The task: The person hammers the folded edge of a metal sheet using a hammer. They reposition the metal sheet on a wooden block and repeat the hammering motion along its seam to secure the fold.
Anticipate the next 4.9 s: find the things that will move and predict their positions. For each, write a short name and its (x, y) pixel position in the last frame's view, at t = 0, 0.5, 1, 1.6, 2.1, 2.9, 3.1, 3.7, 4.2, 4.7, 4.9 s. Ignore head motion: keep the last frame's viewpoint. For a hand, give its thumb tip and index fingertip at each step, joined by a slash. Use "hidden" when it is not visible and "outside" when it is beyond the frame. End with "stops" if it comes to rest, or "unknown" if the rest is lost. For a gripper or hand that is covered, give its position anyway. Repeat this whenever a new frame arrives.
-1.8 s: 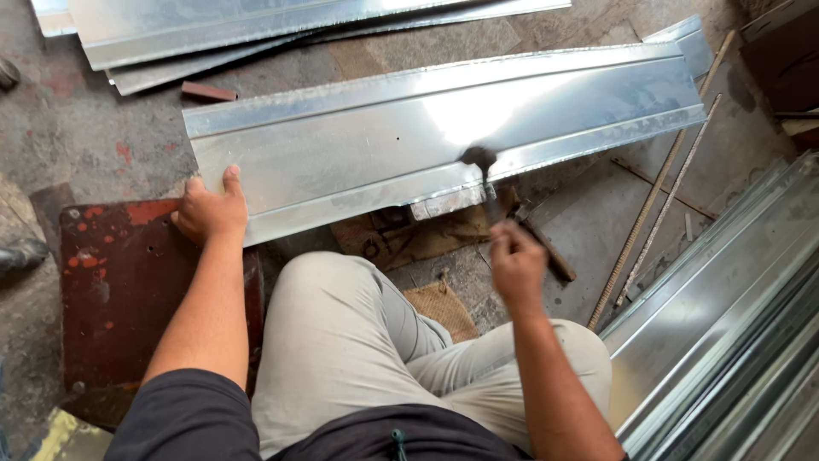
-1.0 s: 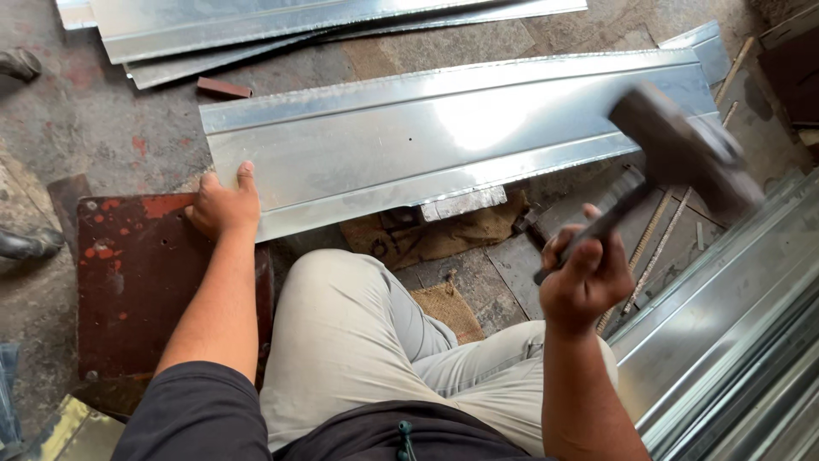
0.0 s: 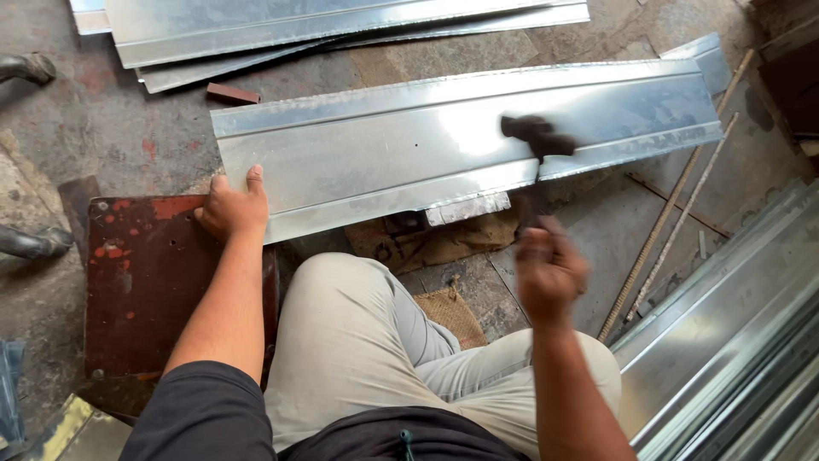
ball-peen hammer with metal handle: (536, 173) (464, 204) (481, 207) (485, 197) (481, 219) (717, 177) (789, 285) (761, 328) (775, 294) (674, 195) (725, 330)
long galvanized metal sheet: (466, 141) (463, 144) (462, 144) (476, 134) (483, 133) (495, 132) (493, 129) (499, 134) (499, 133) (506, 140) (503, 139)
left hand: (257, 166)/(232, 185) (257, 168)/(234, 187) (254, 172)/(233, 187) (276, 169)/(259, 188) (284, 175)/(266, 193) (311, 171)/(288, 185) (313, 169)/(293, 186) (320, 167)/(300, 182) (320, 165)/(300, 179) (327, 167)/(306, 182) (331, 170)/(312, 185)
right hand: (535, 235)/(524, 226) (480, 246)/(481, 240) (486, 247)/(476, 259) (497, 241)/(493, 236) (496, 245)/(492, 248) (638, 244)/(624, 240) (766, 297)/(749, 260) (697, 317)/(682, 281) (742, 305)/(718, 277) (616, 269)/(610, 259) (653, 313)/(638, 280)

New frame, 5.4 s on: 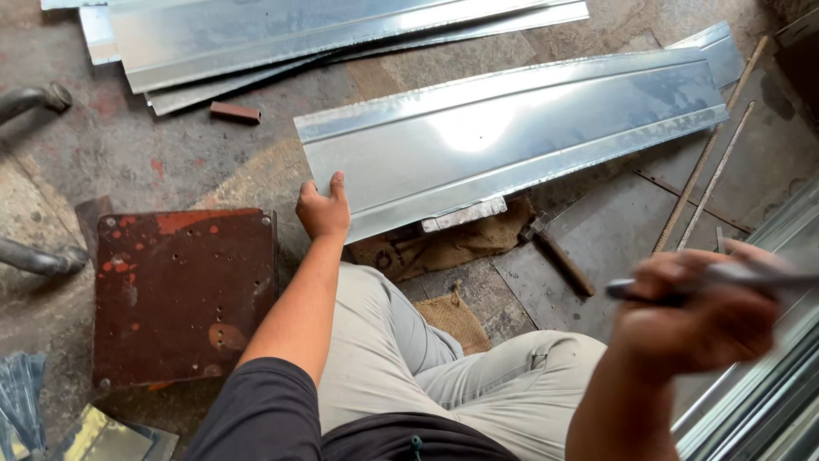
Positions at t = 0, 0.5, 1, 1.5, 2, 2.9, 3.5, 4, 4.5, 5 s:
ball-peen hammer with metal handle: (729, 277) (540, 209) (477, 223) (557, 236) (747, 211) (533, 205) (534, 194) (522, 210) (517, 214) (570, 209)
right hand: (685, 291)/(673, 274) (535, 266)/(538, 253) (485, 272)/(489, 265) (535, 264)/(538, 256) (659, 235)/(663, 215) (528, 230)/(535, 219) (532, 225)/(534, 213) (516, 235)/(519, 226) (525, 234)/(524, 225) (553, 232)/(551, 223)

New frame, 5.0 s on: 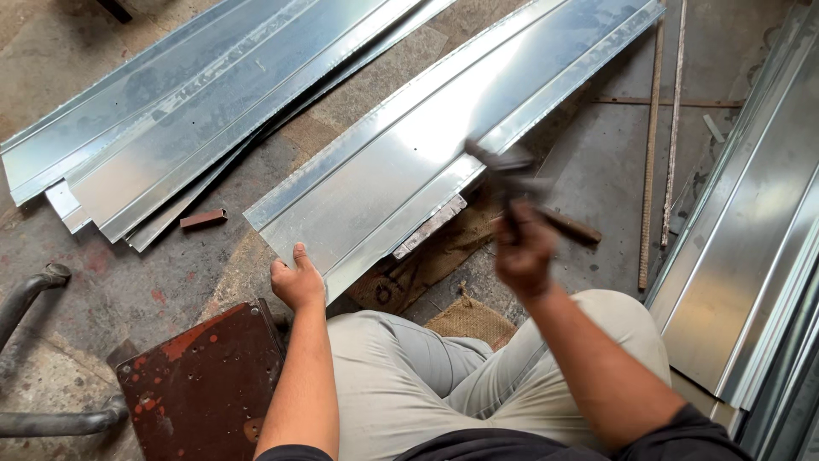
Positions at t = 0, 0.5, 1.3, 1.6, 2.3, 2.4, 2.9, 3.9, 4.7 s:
ball-peen hammer with metal handle: (504, 192) (559, 177) (464, 210) (616, 173) (545, 202) (455, 233) (523, 221) (595, 201) (438, 247)
left hand: (299, 245)/(291, 265) (305, 245)/(297, 264) (307, 246)/(300, 263) (308, 246)/(303, 263) (312, 242)/(307, 258) (311, 243)/(306, 258) (307, 248)/(305, 261) (293, 251)/(288, 255) (292, 249)/(294, 251)
right hand: (495, 222)/(494, 212) (518, 212)/(517, 193) (475, 239)/(479, 225) (549, 232)/(549, 205) (515, 239)/(512, 226) (476, 247)/(478, 240) (488, 253)/(479, 244) (543, 258)/(528, 233) (455, 266)/(457, 249)

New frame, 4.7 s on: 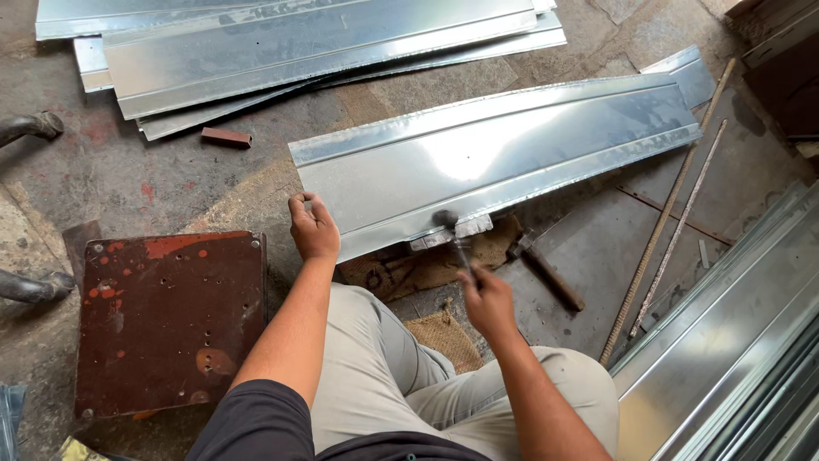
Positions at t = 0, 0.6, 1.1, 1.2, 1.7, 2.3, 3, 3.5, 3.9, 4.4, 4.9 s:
ball-peen hammer with metal handle: (458, 247) (452, 250) (565, 264) (452, 250) (523, 255) (512, 247) (469, 241) (704, 333) (678, 184) (523, 227) (472, 254)
long galvanized metal sheet: (494, 154) (494, 160) (497, 155) (501, 159) (503, 157) (502, 155) (507, 153) (522, 157) (524, 153) (531, 152) (536, 147)
left hand: (316, 199)/(314, 202) (339, 195)/(323, 203) (341, 200)/(335, 214) (343, 199)/(336, 214) (348, 199)/(339, 221) (352, 194)/(341, 209) (350, 195)/(337, 212) (379, 188)/(363, 203) (383, 188)/(363, 194) (392, 187)/(367, 186) (397, 185)/(369, 180)
right hand: (468, 269)/(474, 257) (463, 275)/(472, 261) (516, 278)/(517, 267) (470, 274)/(475, 264) (490, 277)/(490, 271) (481, 270)/(483, 257) (480, 262)/(483, 252) (638, 311)/(616, 291) (633, 256)/(621, 254) (526, 267)/(524, 270) (497, 287)/(497, 278)

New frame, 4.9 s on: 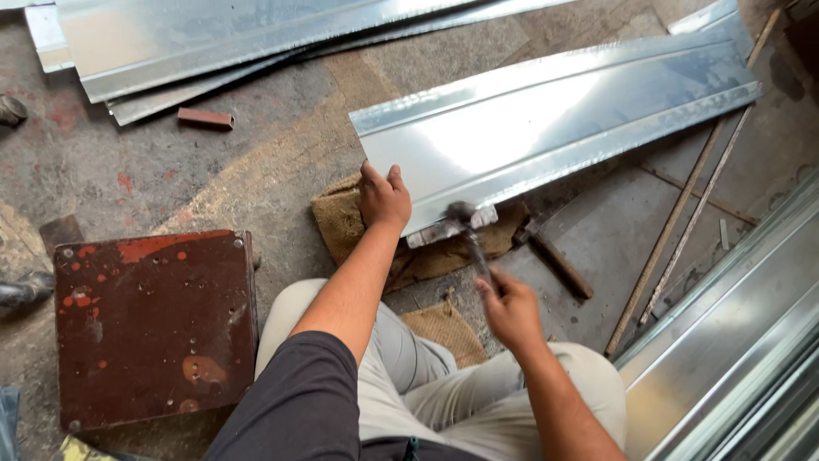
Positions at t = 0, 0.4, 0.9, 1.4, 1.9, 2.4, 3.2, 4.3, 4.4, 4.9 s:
ball-peen hammer with metal handle: (473, 245) (723, 341) (714, 285) (546, 212) (463, 244) (443, 261) (708, 294) (520, 232) (605, 272) (556, 234)
left hand: (394, 166)/(364, 159) (401, 171)/(369, 160) (404, 173)/(372, 158) (403, 171)/(371, 156) (410, 174)/(375, 156) (411, 173)/(378, 155) (417, 180)/(378, 154) (412, 180)/(374, 153) stops
right hand: (500, 281)/(500, 270) (634, 308)/(645, 283) (657, 297)/(657, 281) (537, 273)/(535, 263) (480, 284)/(480, 278) (465, 291)/(469, 286) (619, 342)/(615, 311) (521, 290)/(514, 274) (535, 301)/(528, 280) (536, 290)/(534, 271)

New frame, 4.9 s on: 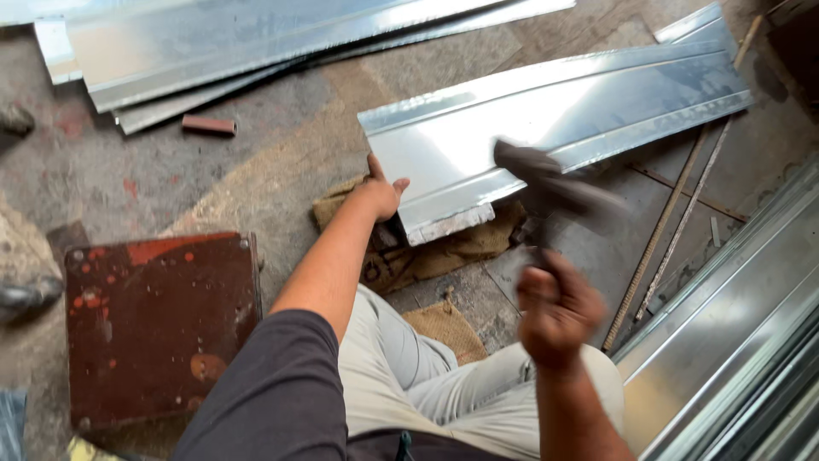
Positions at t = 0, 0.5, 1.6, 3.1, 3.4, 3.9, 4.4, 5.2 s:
ball-peen hammer with metal handle: (546, 222) (493, 210) (493, 206) (536, 240) (612, 187) (526, 201) (516, 211) (500, 274)
right hand: (528, 276)/(526, 258) (505, 260)/(505, 251) (505, 252)/(505, 246) (516, 265)/(513, 261) (584, 251)/(572, 245) (529, 246)/(528, 240) (514, 250)/(511, 251) (483, 283)/(488, 298)

